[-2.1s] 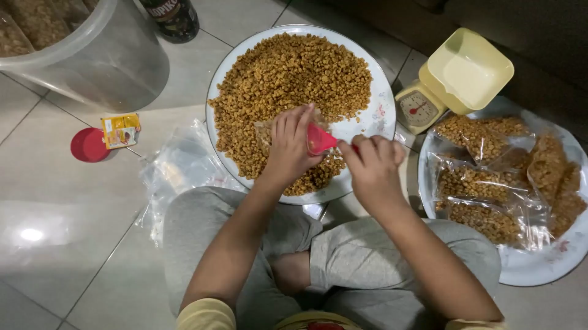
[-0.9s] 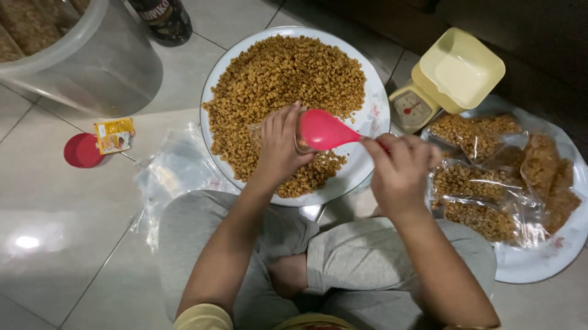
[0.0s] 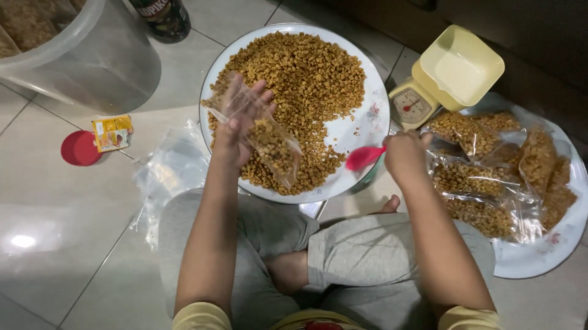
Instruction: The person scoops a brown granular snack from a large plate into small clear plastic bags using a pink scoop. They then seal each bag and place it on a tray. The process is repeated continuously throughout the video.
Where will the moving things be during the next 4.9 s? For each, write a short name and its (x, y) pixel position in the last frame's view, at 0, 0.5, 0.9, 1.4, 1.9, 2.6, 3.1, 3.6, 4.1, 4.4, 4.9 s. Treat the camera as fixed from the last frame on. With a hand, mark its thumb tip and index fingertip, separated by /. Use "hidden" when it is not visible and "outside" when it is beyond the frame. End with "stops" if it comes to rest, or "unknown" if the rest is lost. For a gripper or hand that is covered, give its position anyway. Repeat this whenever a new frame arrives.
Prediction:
pink plastic scoop: (367, 157) (321, 154) (326, 132) (348, 117) (332, 138) (354, 115) (343, 130) (322, 141) (343, 123) (330, 139) (322, 149)
small clear plastic snack bag: (263, 138) (262, 141) (261, 138) (253, 142) (259, 148) (266, 142) (234, 115) (267, 126) (254, 140) (259, 146) (272, 152)
left hand: (231, 120)/(240, 76) (243, 129)/(246, 78) (271, 137)/(252, 80) (295, 153)/(289, 105) (305, 163)/(302, 111) (306, 157)/(296, 104) (258, 116)/(197, 79) (282, 146)/(262, 88) (289, 159)/(285, 107) (303, 167)/(298, 116) (313, 171)/(316, 121)
right hand: (396, 151)/(386, 150) (342, 155)/(335, 149) (358, 136)/(354, 129) (389, 128)/(380, 119) (366, 143)/(355, 139) (394, 137)/(384, 131) (371, 135)/(362, 132) (352, 144)/(343, 138) (380, 129)/(373, 120) (368, 140)/(358, 133) (343, 155)/(334, 151)

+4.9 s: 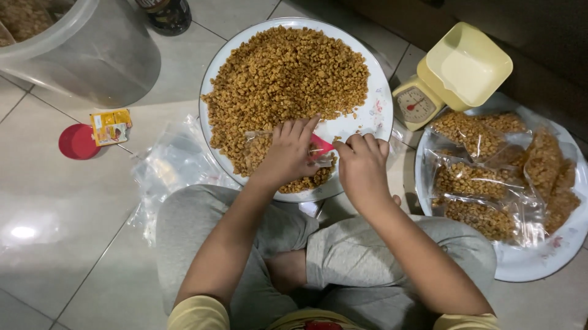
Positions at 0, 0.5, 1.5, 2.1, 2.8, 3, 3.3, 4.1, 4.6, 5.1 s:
pink plastic scoop: (322, 146) (329, 133) (356, 120) (342, 145) (349, 138) stops
small clear plastic snack bag: (271, 148) (275, 139) (272, 133) (283, 144) (323, 151) (401, 98) (539, 73) (480, 70) (526, 55) (323, 149)
left hand: (313, 169)/(317, 117) (316, 161)/(307, 101) (260, 133)/(245, 71) (270, 138)/(274, 102) (316, 128)/(327, 108) (305, 125)/(305, 102) (301, 118)/(305, 104) (298, 117)/(292, 101) (292, 116)/(293, 101) (326, 149)/(317, 111)
right hand: (344, 152)/(334, 148) (364, 147)/(352, 141) (391, 130)/(384, 121) (372, 149)/(366, 142) (343, 142)/(347, 140) (451, 96)/(450, 104) (576, 101)/(573, 100) (517, 91)/(501, 109) (549, 98)/(566, 82) (349, 131)/(340, 122)

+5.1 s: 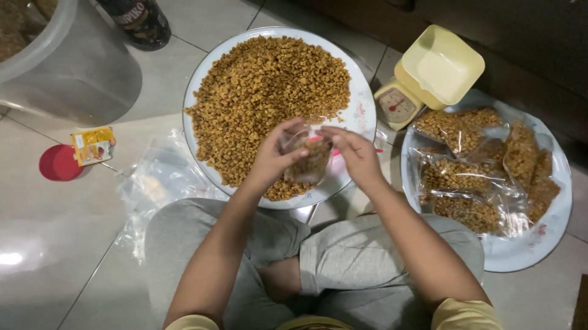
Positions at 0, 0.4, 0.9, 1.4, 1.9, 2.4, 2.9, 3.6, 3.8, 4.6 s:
small clear plastic snack bag: (308, 157) (297, 167) (305, 163) (304, 173) (303, 168) (306, 170) (314, 171) (310, 164) (308, 166) (307, 172)
left hand: (310, 157)/(299, 119) (305, 139)/(308, 131) (318, 161)/(315, 137) (317, 151)/(315, 141) (307, 152)/(306, 135) (314, 147)/(309, 145) (299, 148)/(297, 142) (303, 147)/(299, 140) (307, 145)/(304, 140) (315, 149)/(311, 146)
right hand: (331, 138)/(322, 129) (321, 147)/(320, 139) (323, 144)/(321, 137) (318, 151)/(321, 142) (320, 149)/(320, 138) (322, 144)/(324, 146) (336, 138)/(338, 136) (338, 135)/(339, 135) (334, 138)/(336, 137) (322, 149)/(322, 143)

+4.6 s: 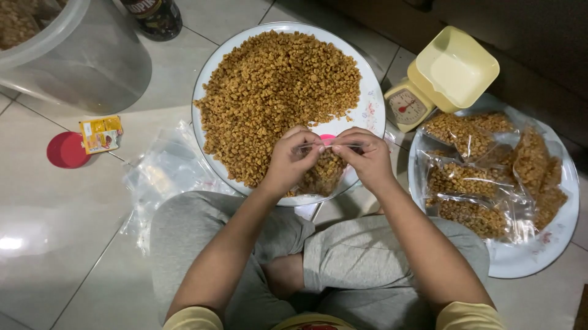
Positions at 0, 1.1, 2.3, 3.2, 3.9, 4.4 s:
small clear plastic snack bag: (322, 170) (335, 163) (530, 175) outside stops
left hand: (325, 148)/(321, 145) (323, 150)/(320, 143) (80, 253)/(85, 240) (124, 147)/(127, 150) (284, 122)/(286, 114) (326, 139)/(322, 113)
right hand: (331, 147)/(332, 142) (341, 143)/(345, 136) (493, 179)/(503, 166) (361, 119)/(355, 105) (360, 115)/(357, 116) (323, 148)/(327, 149)

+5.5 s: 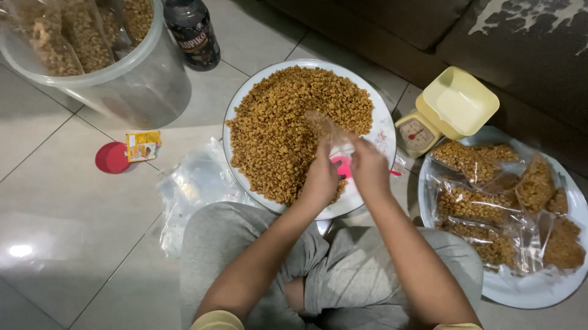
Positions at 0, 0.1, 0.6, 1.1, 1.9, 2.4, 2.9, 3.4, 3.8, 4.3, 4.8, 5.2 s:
pink plastic scoop: (345, 168) (345, 168) (345, 168) (345, 168) (345, 168) (349, 168) (340, 147) (329, 145) (322, 137) (322, 142) (330, 128) (332, 148)
small clear plastic snack bag: (331, 135) (334, 131) (326, 121) (304, 134) (295, 130) (248, 119) (242, 117) (241, 114) (244, 114) (270, 121) (312, 125) (312, 151)
left hand: (334, 164)/(329, 136) (336, 164)/(332, 132) (327, 146)/(325, 129) (294, 136)/(308, 136) (306, 138)/(321, 134) (250, 115)/(264, 110) (252, 118)/(261, 116) (248, 119)/(255, 112) (250, 118)/(257, 114) (283, 124)/(288, 120) (314, 124)/(331, 155) (335, 187)/(332, 125)
right hand: (356, 154)/(348, 136) (364, 148)/(355, 131) (361, 143)/(362, 125) (335, 157)/(337, 142) (325, 156)/(335, 140) (373, 176)/(376, 164) (363, 157)/(361, 158) (342, 153)/(339, 150) (351, 151)/(346, 145) (346, 157)/(342, 148) (354, 136)/(355, 130) (347, 153)/(346, 149)

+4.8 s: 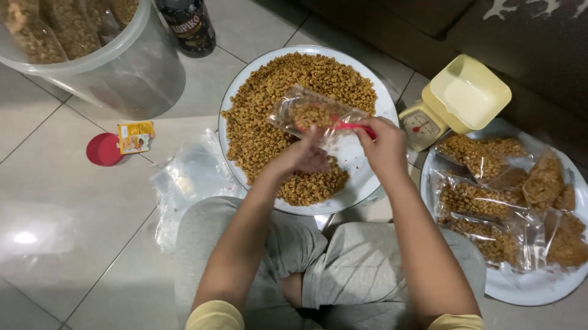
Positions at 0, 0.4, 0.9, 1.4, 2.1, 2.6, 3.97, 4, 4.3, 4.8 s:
pink plastic scoop: (331, 121) (333, 143) (337, 143) (368, 130) (336, 183) (340, 162) (354, 126) (353, 126) (381, 123) (332, 160)
small clear plastic snack bag: (312, 116) (312, 144) (305, 140) (298, 135) (283, 131) (275, 137) (299, 136) (298, 136) (292, 123) (290, 117)
left hand: (315, 116)/(331, 148) (336, 182)/(333, 117) (335, 170)/(332, 120) (327, 163)/(322, 111) (312, 154)/(301, 106) (307, 158)/(292, 117) (323, 166)/(316, 112) (322, 167)/(315, 112) (308, 130)/(289, 102) (312, 141)/(285, 95)
right hand: (356, 129)/(357, 122) (349, 147)/(348, 143) (355, 146)/(360, 151) (411, 145)/(413, 133) (354, 181)/(348, 179) (364, 155)/(357, 152) (384, 142)/(376, 137) (386, 141)/(378, 137) (419, 132)/(417, 127) (354, 157)/(349, 153)

